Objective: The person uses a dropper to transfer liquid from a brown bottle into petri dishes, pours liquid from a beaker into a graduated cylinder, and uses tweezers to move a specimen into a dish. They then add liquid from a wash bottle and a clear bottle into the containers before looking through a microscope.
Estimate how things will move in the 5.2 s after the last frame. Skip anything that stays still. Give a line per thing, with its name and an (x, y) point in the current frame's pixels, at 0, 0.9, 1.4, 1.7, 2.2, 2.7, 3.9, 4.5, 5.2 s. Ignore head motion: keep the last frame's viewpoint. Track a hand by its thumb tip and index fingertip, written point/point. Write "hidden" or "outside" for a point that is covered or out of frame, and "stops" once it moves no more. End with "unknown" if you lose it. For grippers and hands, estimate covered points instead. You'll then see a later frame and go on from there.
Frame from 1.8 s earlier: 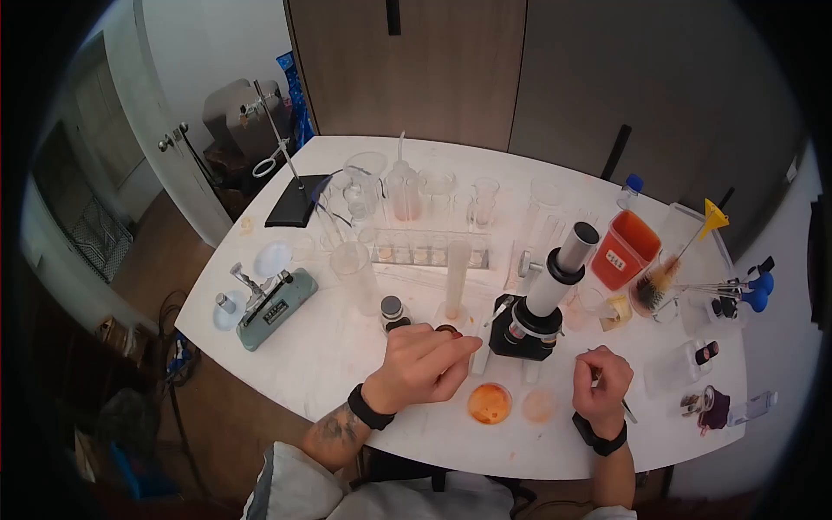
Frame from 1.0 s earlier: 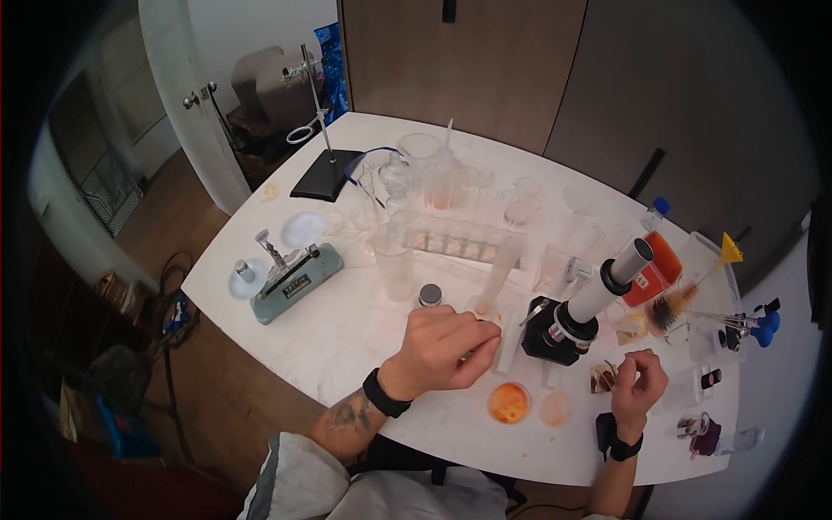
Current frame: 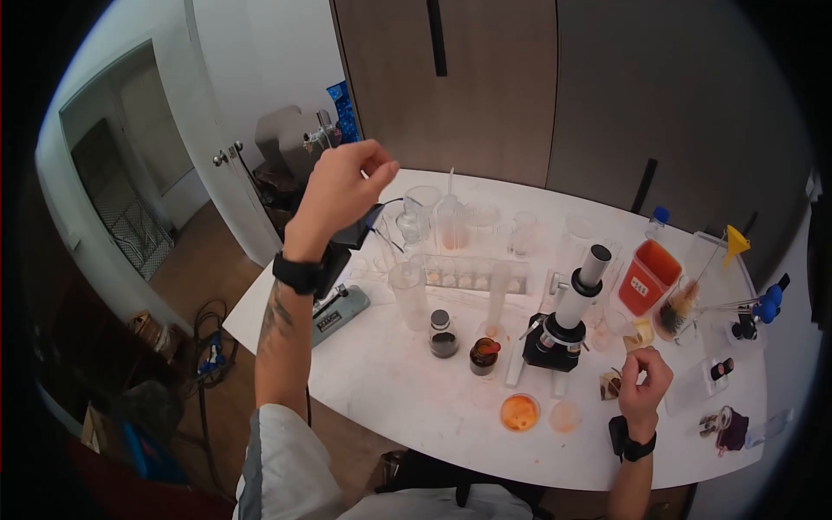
translucent plastic wash bottle: (451, 222) (451, 222) (459, 211) (473, 154) (459, 191) (452, 255) (459, 295) (469, 301) (475, 288)
left hand: (388, 165)/(380, 169) (468, 190)/(456, 180) (468, 181)/(456, 178) (470, 116)/(465, 111) (453, 148)/(449, 138) (445, 200)/(430, 185) (456, 277)/(460, 275) (455, 286)/(457, 280) (499, 396)/(490, 382)
right hand: (632, 357)/(631, 361) (646, 353)/(649, 357) (645, 352)/(646, 355) (645, 352)/(646, 356) (649, 352)/(649, 357) (652, 355)/(652, 355) (630, 387)/(632, 391) (637, 361)/(638, 367) (628, 308)/(632, 305)

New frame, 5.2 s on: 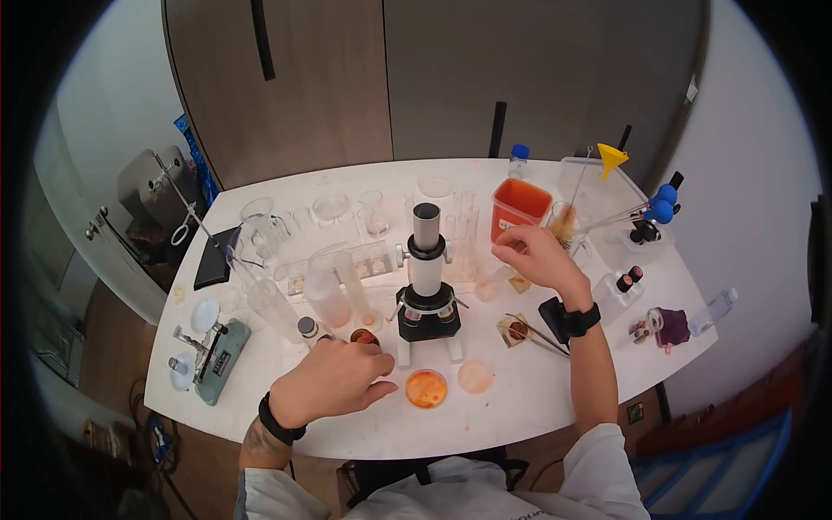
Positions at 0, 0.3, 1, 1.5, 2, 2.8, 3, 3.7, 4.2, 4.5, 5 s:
clear plastic dropper: hidden hidden (470, 266) (524, 305) (483, 323) (485, 337) (485, 339) (485, 343) (484, 352) (484, 352) (477, 352)
left hand: (387, 384)/(372, 373) (370, 356)/(358, 348) (360, 340)/(353, 332) (353, 334)/(348, 319) (358, 346)/(358, 331) (356, 320)/(356, 312) (357, 320)/(356, 311) (356, 326)/(357, 312) stops
right hand: (496, 252)/(502, 248) (475, 259)/(479, 252) (475, 267)/(469, 251) (534, 279)/(537, 258) (484, 335)/(495, 313) (481, 348)/(494, 329) (482, 349)/(496, 331) (491, 350)/(495, 332) (487, 358)/(493, 344) (486, 358)/(496, 344) (482, 361)/(489, 342)

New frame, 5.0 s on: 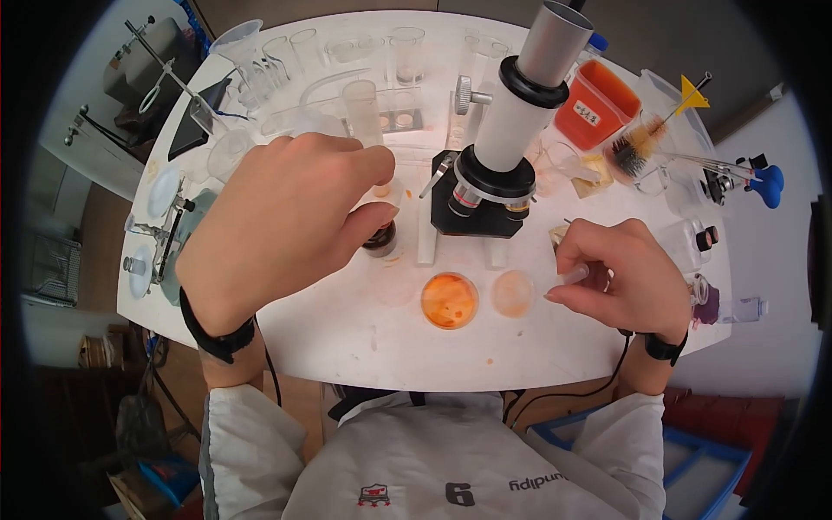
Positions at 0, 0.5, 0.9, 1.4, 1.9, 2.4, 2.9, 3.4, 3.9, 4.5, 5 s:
clear plastic dropper: (551, 282) (496, 287) (492, 291) (495, 295) (497, 312) (482, 315) (482, 315) (486, 312) (485, 309) (485, 309) (494, 306)
right hand: (555, 297)/(574, 272) (508, 304)/(530, 286) (509, 307)/(539, 290) (512, 311)/(541, 294) (508, 328)/(524, 308) (490, 332)/(514, 315) (495, 330)/(516, 312) (497, 326)/(509, 307) (493, 325)/(514, 308) (498, 323)/(517, 307) (513, 315)/(526, 300)

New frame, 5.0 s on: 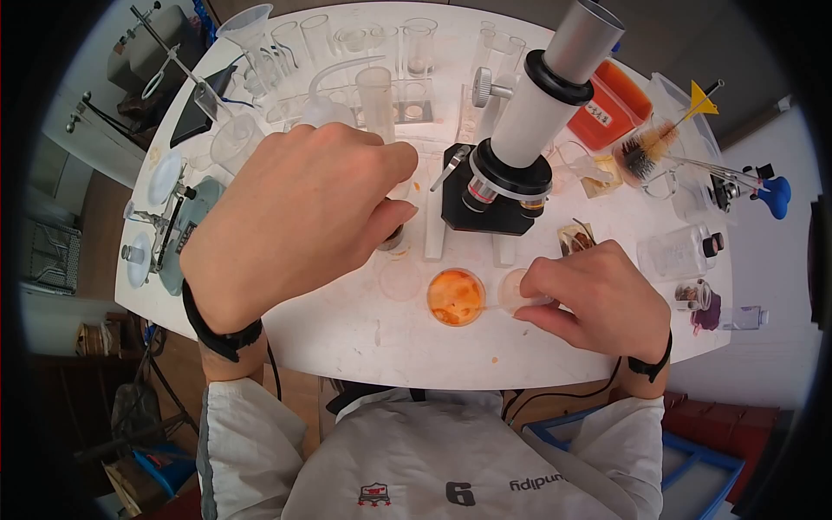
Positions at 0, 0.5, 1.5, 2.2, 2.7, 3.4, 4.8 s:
clear plastic dropper: (504, 305) (504, 303) (499, 274) (489, 276) (516, 279) (591, 278) (575, 252)
left hand: (384, 208)/(377, 183) (382, 207)/(375, 183) (385, 210)/(380, 189) (390, 212)/(384, 190) (385, 212)/(379, 189) (431, 220)/(434, 173) (476, 278)/(461, 194)
right hand: (523, 315)/(538, 300) (521, 314)/(542, 302) (515, 293)/(535, 275) (503, 290)/(532, 280) (534, 296)/(553, 276) (605, 291)/(628, 268) (578, 286)/(601, 271)

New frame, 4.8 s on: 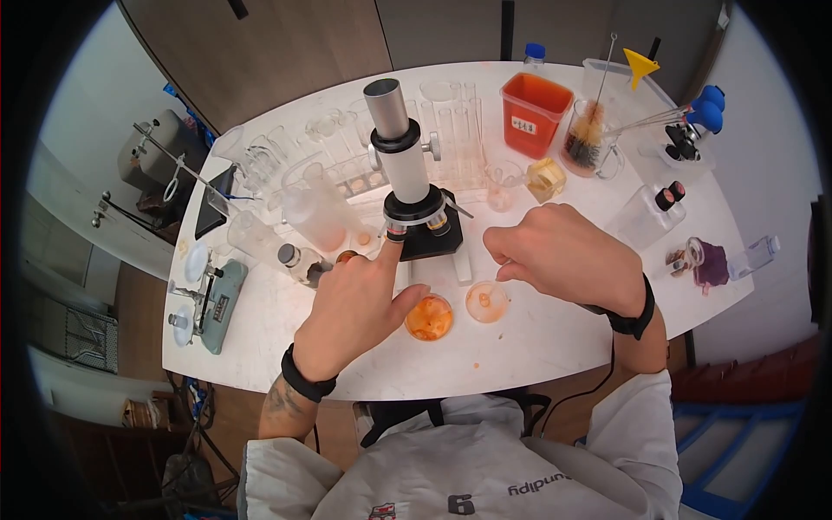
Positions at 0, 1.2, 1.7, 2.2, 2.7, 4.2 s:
clear plastic dropper: (486, 250) (518, 277) (517, 280) (519, 279) (526, 286) (535, 157)
left hand: (420, 292)/(393, 233) (413, 274)/(391, 243) (406, 268)/(390, 246) (407, 269)/(391, 251) (413, 268)/(391, 252) (463, 316)/(459, 296)
right hand: (501, 277)/(515, 258) (552, 282)/(559, 268) (548, 282)/(555, 272) (552, 281)/(556, 268) (549, 290)/(560, 282) (554, 144)/(566, 141)

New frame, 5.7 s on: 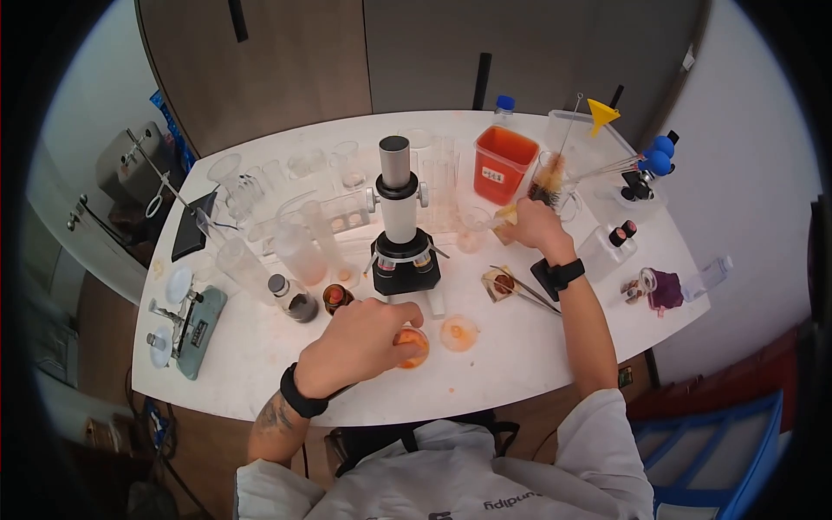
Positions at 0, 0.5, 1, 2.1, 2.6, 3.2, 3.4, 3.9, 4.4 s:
left hand: (412, 350)/(410, 326) (415, 360)/(411, 330) (419, 356)/(407, 319) (270, 270)/(262, 268) (233, 225)/(224, 233) (232, 242)/(227, 253) (234, 235)/(231, 247) (255, 219)/(247, 230) (312, 275)/(312, 275)
right hand: (502, 234)/(519, 220) (507, 241)/(514, 205) (500, 260)/(506, 210) (519, 221)/(529, 201) (543, 165)/(545, 167) (507, 191)/(512, 194) (509, 194)/(514, 197) (515, 213)/(517, 204) (469, 263)/(476, 261)

